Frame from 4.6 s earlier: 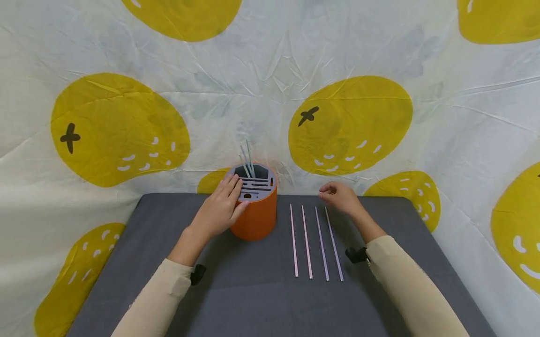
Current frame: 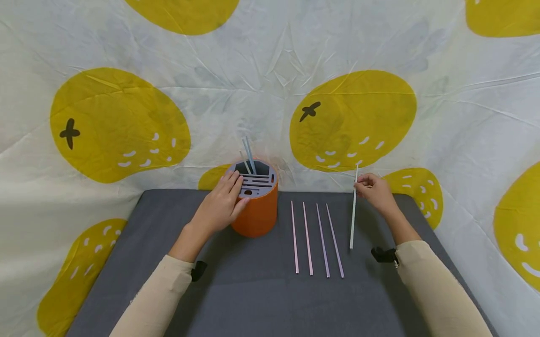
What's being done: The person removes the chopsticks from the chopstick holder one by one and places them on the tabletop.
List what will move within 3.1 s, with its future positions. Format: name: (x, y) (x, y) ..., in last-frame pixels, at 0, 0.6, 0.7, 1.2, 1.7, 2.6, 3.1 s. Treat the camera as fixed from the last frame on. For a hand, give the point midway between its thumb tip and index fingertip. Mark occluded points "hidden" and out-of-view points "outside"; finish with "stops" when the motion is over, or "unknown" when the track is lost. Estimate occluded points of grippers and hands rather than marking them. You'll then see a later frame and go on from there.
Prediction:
pale green chopstick: hidden (350, 233) (350, 235) (349, 239) (347, 241) (348, 256) (348, 256)

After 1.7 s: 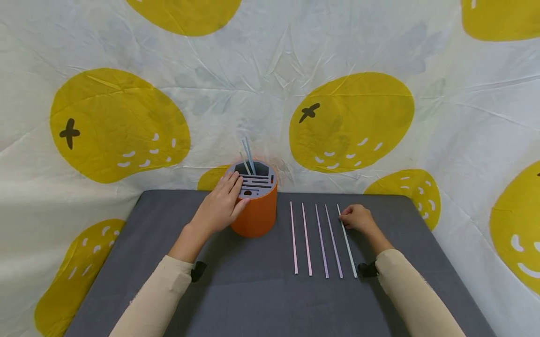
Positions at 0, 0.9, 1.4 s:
pale green chopstick: (347, 241) (349, 253) (349, 253)
right hand: (347, 218) (325, 176) (297, 163)

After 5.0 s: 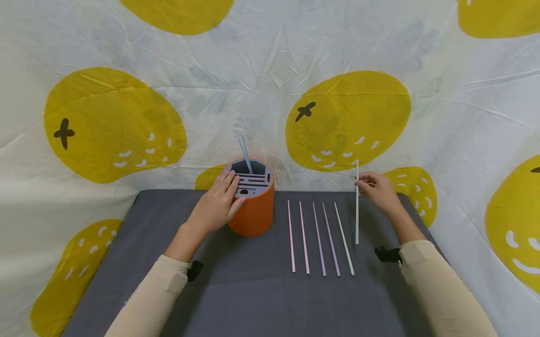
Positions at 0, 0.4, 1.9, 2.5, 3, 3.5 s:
pale green chopstick: (357, 202) (358, 220) (358, 241) (361, 256) (361, 256) hidden
right hand: (363, 181) (363, 198) (358, 217) (336, 183) (301, 163) (272, 151)

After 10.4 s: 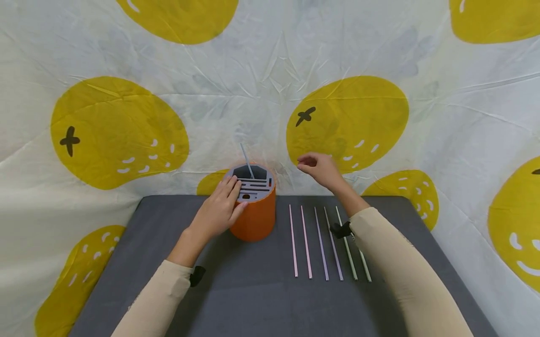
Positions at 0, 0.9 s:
right hand: (303, 165) (254, 156)

